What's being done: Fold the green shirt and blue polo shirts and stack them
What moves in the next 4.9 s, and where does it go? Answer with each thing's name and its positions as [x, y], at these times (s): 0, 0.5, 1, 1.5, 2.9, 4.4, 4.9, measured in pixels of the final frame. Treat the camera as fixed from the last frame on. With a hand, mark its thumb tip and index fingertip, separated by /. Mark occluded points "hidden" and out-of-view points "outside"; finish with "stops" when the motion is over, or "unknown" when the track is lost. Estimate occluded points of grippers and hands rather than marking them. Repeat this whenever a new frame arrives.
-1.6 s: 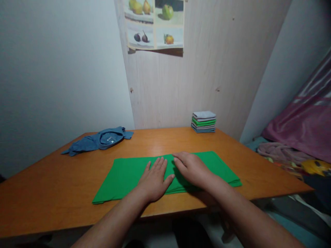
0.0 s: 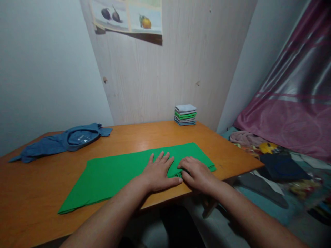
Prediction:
green shirt: [147, 171] [146, 171] [147, 171] [146, 170] [141, 170] stops
left hand: [183, 181]/[175, 158] [182, 179]/[176, 159] [181, 181]/[176, 159] [184, 175]/[178, 158] [173, 182]/[177, 169] [176, 174]/[168, 155] unknown
right hand: [184, 172]/[179, 170] [186, 174]/[180, 173] [187, 181]/[183, 181] [186, 172]/[184, 177] unknown

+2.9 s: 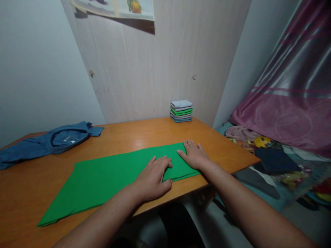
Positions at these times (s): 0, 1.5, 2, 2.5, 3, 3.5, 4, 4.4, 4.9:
left hand: [169, 183]/[173, 170] [172, 174]/[164, 154] unknown

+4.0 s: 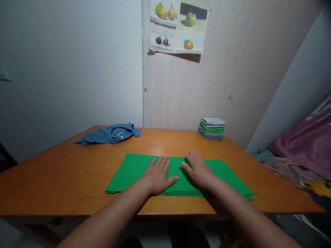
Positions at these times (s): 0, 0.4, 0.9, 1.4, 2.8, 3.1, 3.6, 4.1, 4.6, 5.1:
green shirt: [179, 175] [179, 175] [179, 175] [179, 175] [179, 175] [185, 180] [184, 180] [182, 178] stops
left hand: [179, 178]/[171, 162] [176, 174]/[170, 162] [154, 169]/[148, 156] [154, 171]/[148, 157] [123, 157]/[126, 156] [131, 164]/[133, 159] [123, 160]/[120, 163] [142, 167]/[145, 165] [124, 162]/[122, 165] [129, 169]/[122, 171]
right hand: [182, 165]/[187, 155] [174, 172]/[178, 160] unknown

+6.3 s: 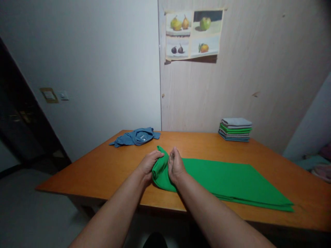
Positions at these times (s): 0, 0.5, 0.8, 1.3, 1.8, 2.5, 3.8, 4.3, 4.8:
green shirt: [207, 179] [219, 179] [225, 179] [228, 178] [226, 177] [221, 174] stops
right hand: [175, 148]/[167, 146] [198, 146]/[191, 149] [201, 151]/[192, 151] [204, 152]/[194, 152] [190, 153]/[185, 150] [186, 169]/[186, 160] [188, 181]/[188, 167] [193, 188]/[193, 171] [209, 181]/[213, 169]

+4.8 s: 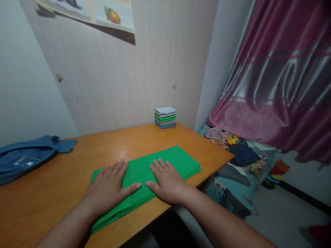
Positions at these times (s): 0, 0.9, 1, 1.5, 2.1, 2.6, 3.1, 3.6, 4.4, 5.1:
green shirt: [147, 178] [150, 177] [151, 176] [137, 182] [132, 185] [135, 182] [136, 183] [136, 183] [139, 180] [137, 180]
left hand: [138, 186]/[128, 165] [140, 187]/[130, 164] [141, 187]/[130, 164] [143, 187]/[130, 165] [144, 187]/[131, 165] [143, 186]/[131, 165] [137, 180]/[132, 165] [132, 179]/[131, 166] [133, 177]/[127, 175] [145, 191]/[136, 175]
right hand: [146, 184]/[151, 166] [183, 160]/[188, 160] [183, 158]/[186, 159] [164, 157]/[164, 156] [143, 171]/[147, 173] [141, 168]/[139, 161] [137, 175]/[137, 162] [134, 184]/[136, 168] [163, 174]/[173, 176] [163, 173]/[169, 177]

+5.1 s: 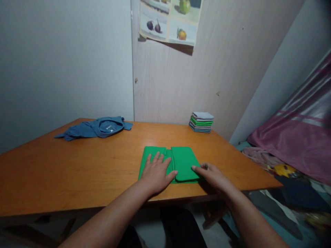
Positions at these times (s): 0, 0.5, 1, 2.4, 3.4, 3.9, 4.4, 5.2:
green shirt: [171, 164] [170, 162] [157, 154] [179, 159] [181, 168] [180, 167] [184, 168] [180, 169]
left hand: [178, 173]/[171, 160] [178, 173]/[169, 164] [149, 164]/[155, 162] [168, 155]/[164, 153] [154, 169]/[155, 166] [163, 161]/[166, 161] [163, 157]/[164, 159] [177, 161]/[172, 151]
right hand: [194, 166]/[198, 172] [189, 164]/[193, 162] [153, 167]/[154, 162] [177, 166]/[175, 160] [176, 175]/[174, 156] [179, 167]/[174, 154] [176, 181]/[169, 164] [197, 158]/[193, 152]

